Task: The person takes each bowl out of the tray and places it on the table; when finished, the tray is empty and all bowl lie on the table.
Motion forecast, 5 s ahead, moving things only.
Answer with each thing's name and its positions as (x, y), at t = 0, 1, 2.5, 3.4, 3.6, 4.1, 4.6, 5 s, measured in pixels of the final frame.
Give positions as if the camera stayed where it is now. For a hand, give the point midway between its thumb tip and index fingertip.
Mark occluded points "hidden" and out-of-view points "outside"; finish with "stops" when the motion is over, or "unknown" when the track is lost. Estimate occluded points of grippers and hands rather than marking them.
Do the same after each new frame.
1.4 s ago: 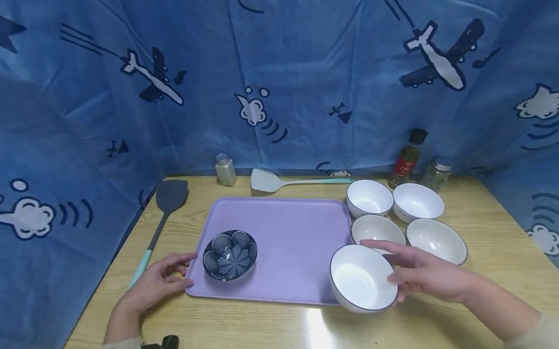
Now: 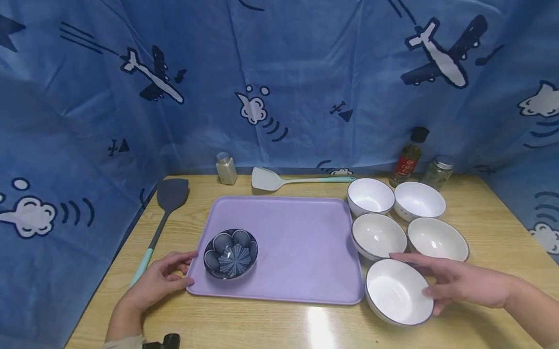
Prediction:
dark blue flower-patterned bowl: (231, 255) (231, 255) (231, 255) (231, 255) (230, 254) (231, 254) (238, 248) (258, 249)
right hand: (402, 268) (414, 249) (290, 221) (247, 233) (245, 237) (246, 237) (254, 231) (272, 230)

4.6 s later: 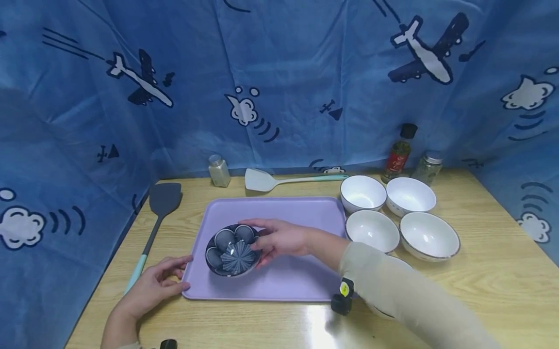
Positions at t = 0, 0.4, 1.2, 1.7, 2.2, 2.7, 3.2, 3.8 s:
dark blue flower-patterned bowl: (233, 250) (253, 250) (303, 250) (350, 263) (401, 267) (445, 280) (465, 283) (465, 286)
right hand: (248, 233) (266, 230) (314, 229) (355, 238) (401, 239) (434, 248) (449, 251) (451, 256)

